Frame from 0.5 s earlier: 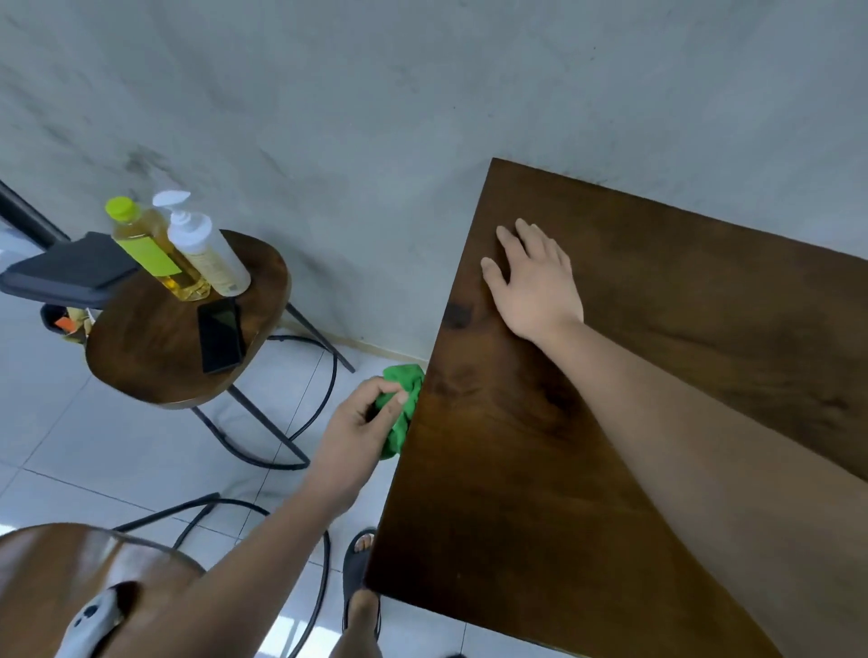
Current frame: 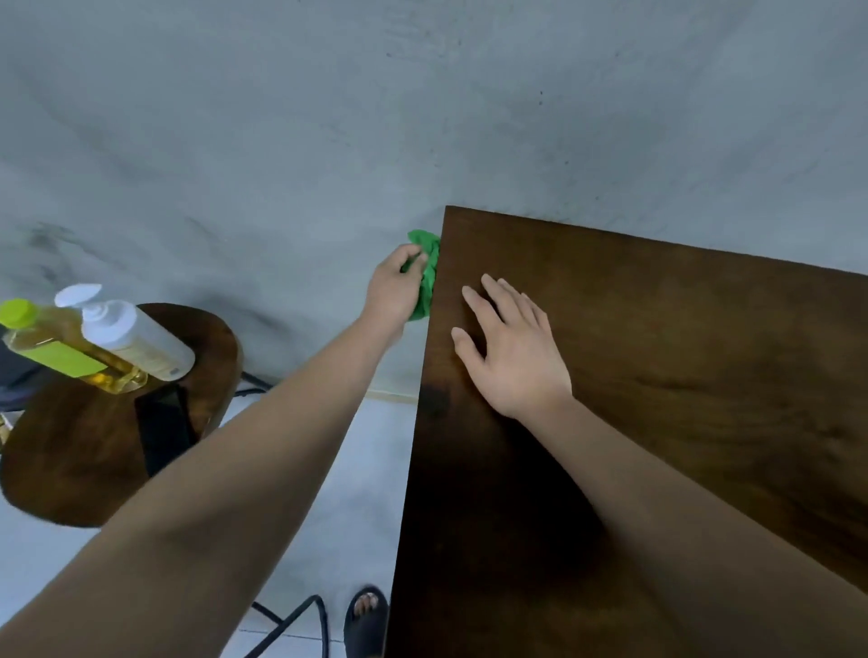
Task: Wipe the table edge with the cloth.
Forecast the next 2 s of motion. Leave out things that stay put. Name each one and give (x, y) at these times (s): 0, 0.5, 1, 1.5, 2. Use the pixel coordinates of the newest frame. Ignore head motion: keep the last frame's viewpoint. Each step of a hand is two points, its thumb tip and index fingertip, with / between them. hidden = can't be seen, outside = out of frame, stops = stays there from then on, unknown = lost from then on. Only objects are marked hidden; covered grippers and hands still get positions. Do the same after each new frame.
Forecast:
green cloth: (423, 271) (394, 456) outside (556, 560) (622, 548)
left hand: (424, 260)/(434, 262) (396, 441)/(405, 453) outside (564, 547)/(563, 518) (630, 547)/(632, 486)
right hand: (460, 322)/(470, 283) (461, 324)/(472, 286) (475, 373)/(482, 328) (623, 491)/(608, 438) (680, 554)/(668, 498)

